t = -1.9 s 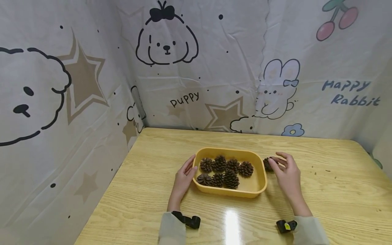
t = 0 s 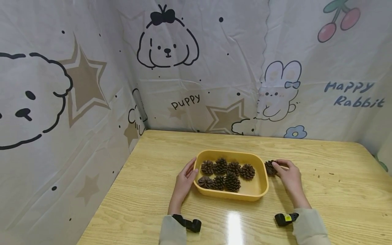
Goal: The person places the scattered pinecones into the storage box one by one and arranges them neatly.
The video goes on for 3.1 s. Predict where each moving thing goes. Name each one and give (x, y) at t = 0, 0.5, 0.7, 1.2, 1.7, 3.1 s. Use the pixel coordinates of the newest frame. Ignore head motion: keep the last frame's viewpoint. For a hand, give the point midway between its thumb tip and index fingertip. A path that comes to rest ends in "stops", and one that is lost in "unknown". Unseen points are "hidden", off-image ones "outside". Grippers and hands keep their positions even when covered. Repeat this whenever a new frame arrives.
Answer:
brown pinecone: (271, 168) (274, 166) (275, 166) (275, 162) (267, 165) (248, 184)
right hand: (273, 159) (277, 158) (278, 158) (276, 158) (268, 163) (244, 183)

